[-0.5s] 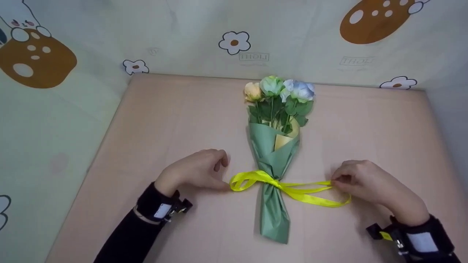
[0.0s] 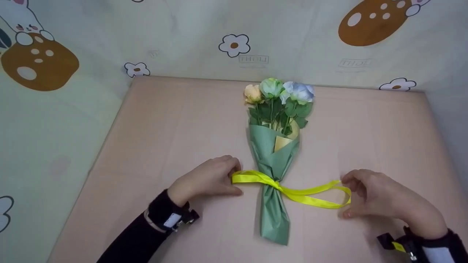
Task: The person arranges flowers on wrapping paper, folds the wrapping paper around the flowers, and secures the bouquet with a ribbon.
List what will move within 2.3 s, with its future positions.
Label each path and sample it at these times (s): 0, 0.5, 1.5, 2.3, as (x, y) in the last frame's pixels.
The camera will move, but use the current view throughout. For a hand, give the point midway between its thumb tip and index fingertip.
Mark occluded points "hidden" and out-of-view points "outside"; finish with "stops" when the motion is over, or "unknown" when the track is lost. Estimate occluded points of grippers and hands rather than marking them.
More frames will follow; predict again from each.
left hand: (238, 185) (237, 182) (212, 184) (204, 179)
right hand: (337, 200) (337, 206) (345, 207) (362, 205)

